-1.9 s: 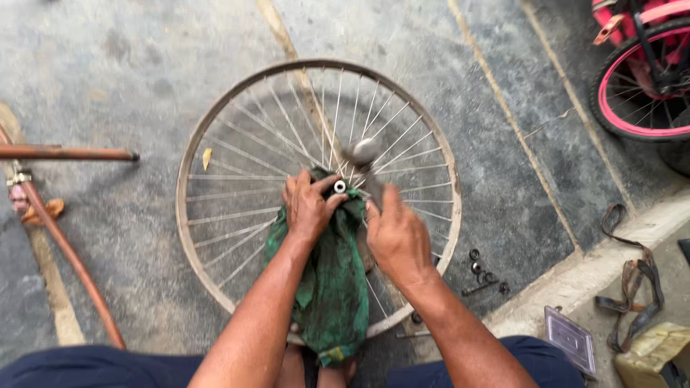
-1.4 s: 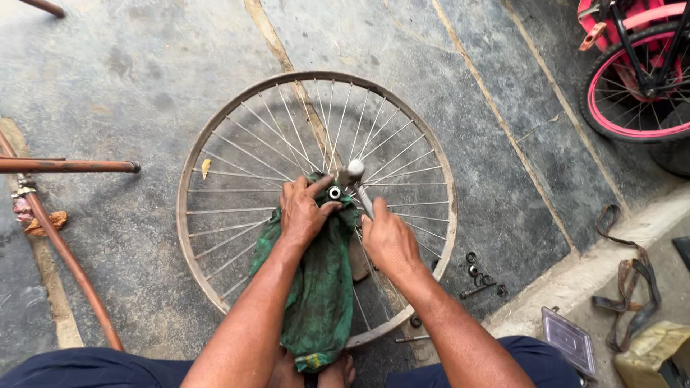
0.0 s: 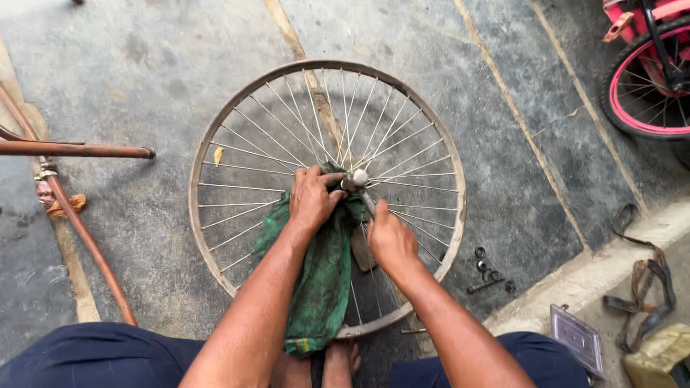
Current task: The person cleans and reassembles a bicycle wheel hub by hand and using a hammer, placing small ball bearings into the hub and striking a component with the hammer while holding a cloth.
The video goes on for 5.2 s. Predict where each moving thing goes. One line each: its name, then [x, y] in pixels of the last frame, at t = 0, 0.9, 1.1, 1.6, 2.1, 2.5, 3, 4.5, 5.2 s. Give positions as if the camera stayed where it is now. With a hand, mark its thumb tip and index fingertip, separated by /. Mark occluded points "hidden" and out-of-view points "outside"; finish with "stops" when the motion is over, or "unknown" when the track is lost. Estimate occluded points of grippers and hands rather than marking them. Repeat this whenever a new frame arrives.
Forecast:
metal hammer: [370, 206] [381, 198] [372, 201] [372, 199] [367, 198] [364, 207] [391, 221] [367, 204] [475, 223]
right hand: [371, 216]/[382, 204] [376, 211]/[388, 199] [376, 217]/[386, 205] [373, 212]/[384, 200] [372, 212]/[382, 200] [368, 221]/[378, 210] [386, 237]/[398, 235] [368, 219]/[379, 206] [461, 222]/[469, 219]

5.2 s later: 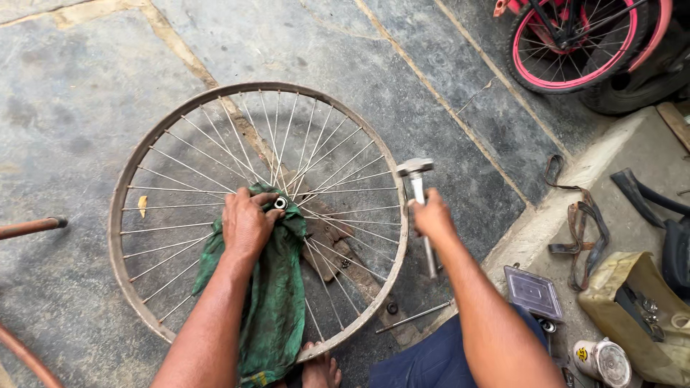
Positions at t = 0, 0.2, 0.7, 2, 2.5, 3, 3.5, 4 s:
spoked bicycle wheel: [261, 220] [261, 220] [261, 220] [261, 220] [261, 220] [261, 220] [267, 201] [254, 220]
green cloth: [270, 289] [273, 288] [266, 283] [266, 288] [339, 246] [433, 194] [485, 167] [485, 167]
metal hammer: [420, 205] [434, 219] [416, 237] stops
left hand: [283, 212]/[275, 194] [286, 211]/[279, 192] [263, 196]/[236, 178] [291, 239]/[293, 235] [314, 229]/[314, 228] [305, 223]/[288, 197] [260, 226]/[265, 183] [248, 229]/[252, 178]
right hand: [411, 206]/[419, 201] [426, 215]/[432, 216] [399, 192]/[406, 184] [311, 249]/[300, 222] [346, 230]/[343, 213] [456, 190]/[454, 168] [404, 190]/[411, 191] [397, 202]/[401, 199]

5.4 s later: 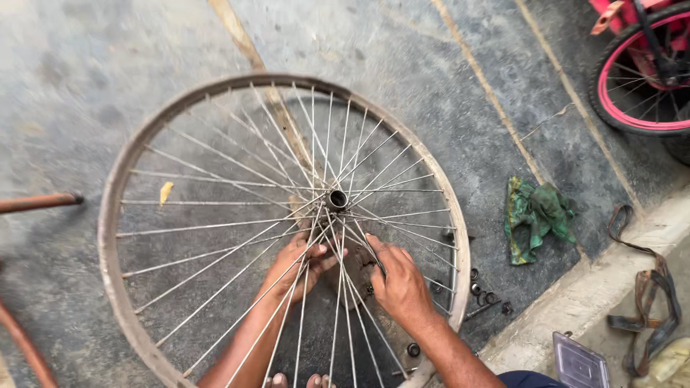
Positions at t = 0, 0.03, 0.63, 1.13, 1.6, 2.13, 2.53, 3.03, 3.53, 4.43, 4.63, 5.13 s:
spoked bicycle wheel: [296, 232] [292, 228] [326, 215] [310, 228] [277, 238] [296, 229] [291, 216] [289, 215] [288, 215] [291, 212] [289, 208] [296, 212]
green cloth: [537, 216] [537, 216] [537, 216] [537, 216] [537, 216] [537, 216] [537, 216] [537, 216] [537, 216] [537, 216] [529, 228] outside
left hand: [323, 248]/[320, 216] [323, 246]/[322, 215] [348, 242]/[348, 225] [130, 199]/[173, 197] [308, 250]/[275, 207] [316, 254]/[299, 214] [314, 249]/[298, 210] [309, 244]/[291, 206] [307, 248]/[293, 209] [305, 248]/[287, 207] [298, 249]/[280, 206] [310, 245]/[291, 199]
right hand: [378, 266]/[373, 232] [378, 267]/[373, 232] [386, 266]/[384, 230] [372, 281]/[372, 248] [346, 290]/[351, 264] [360, 310]/[364, 277] [442, 277]/[449, 258] [453, 342]/[458, 327] [405, 351]/[406, 343] [539, 244]/[543, 255] [547, 242]/[544, 253] outside

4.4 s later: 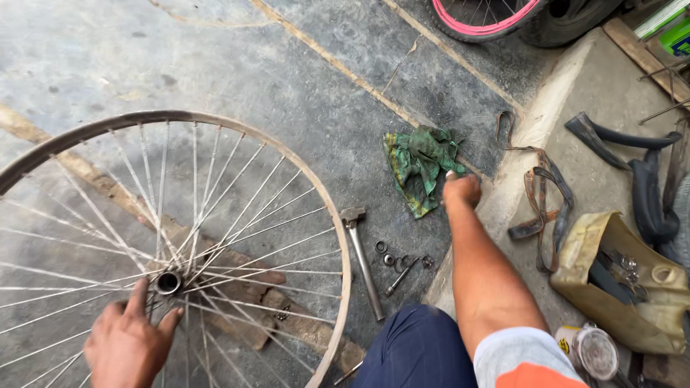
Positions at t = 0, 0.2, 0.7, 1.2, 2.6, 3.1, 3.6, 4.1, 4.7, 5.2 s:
spoked bicycle wheel: [162, 275] [160, 271] [148, 275] [201, 269] stops
green cloth: [422, 164] [425, 167] [486, 114] hidden outside outside outside outside outside outside
left hand: [181, 311]/[142, 277] [178, 313]/[138, 278] [166, 315]/[120, 278] outside outside outside outside outside outside outside
right hand: [450, 172]/[459, 181] [457, 167]/[461, 178] [534, 52]/[534, 41] outside outside outside outside outside outside outside

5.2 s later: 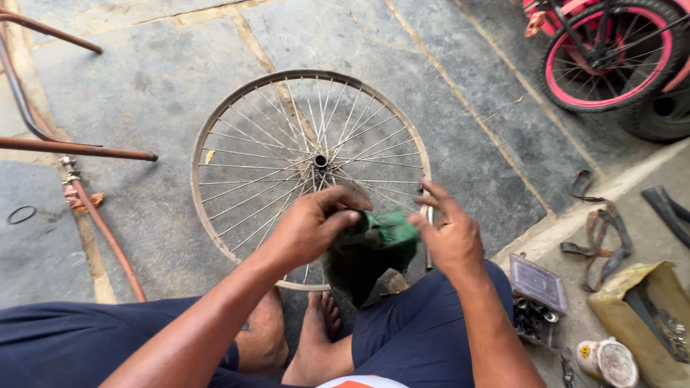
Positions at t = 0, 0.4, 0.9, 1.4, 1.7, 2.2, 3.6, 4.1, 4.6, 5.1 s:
green cloth: [370, 250] [360, 257] [377, 220] [338, 231] [340, 221] [333, 214] [342, 193] [338, 199] [342, 196] [347, 198]
metal hammer: [429, 226] [429, 226] [429, 226] [429, 226] [429, 226] [429, 226] [429, 226] [429, 226] [429, 226] [440, 194]
left hand: [354, 218]/[360, 210] [345, 259]/[347, 233] [307, 194]/[314, 185] [334, 194]/[346, 191] [325, 194]/[331, 185] [300, 184]/[312, 168] [323, 138]/[316, 138] [318, 132]/[312, 129] [330, 144]/[329, 136] [335, 146]/[333, 136]
right hand: [407, 221]/[419, 188] [387, 212]/[385, 213] [464, 192]/[457, 197] [374, 217]/[377, 181] [355, 204]/[349, 197] [363, 184]/[352, 185] [345, 131]/[345, 127] [329, 143]/[336, 138] [355, 140]/[360, 133] [442, 197]/[445, 202]

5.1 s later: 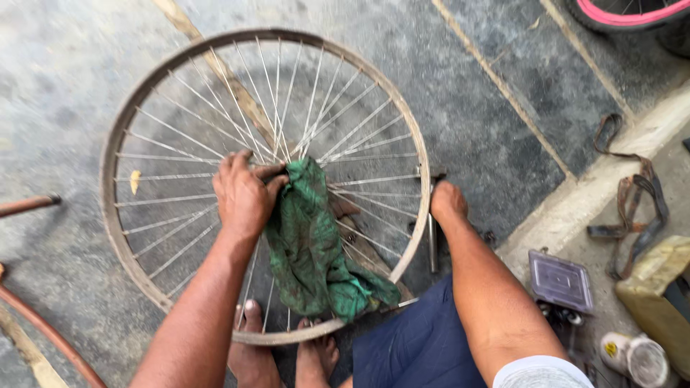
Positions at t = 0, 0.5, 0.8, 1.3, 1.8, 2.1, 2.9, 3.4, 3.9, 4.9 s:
green cloth: [313, 246] [307, 236] [306, 241] [305, 255] stops
metal hammer: [433, 218] [437, 158] [324, 197] [308, 191] [315, 187] [304, 194] [316, 195] [326, 196] [312, 188] [314, 176]
left hand: [285, 178]/[279, 162] [286, 187]/[263, 152] [292, 196]/[245, 154] [289, 196]/[245, 154] [290, 203]/[249, 158] [291, 207]/[252, 159] [292, 204]/[251, 156] stops
right hand: [436, 188]/[440, 192] [425, 161]/[444, 135] [314, 195]/[313, 148] [298, 197]/[297, 156] [304, 195]/[309, 164] [296, 201]/[309, 185] [311, 201]/[326, 189] [319, 206]/[335, 190] [305, 197]/[321, 186] [306, 184]/[321, 176]

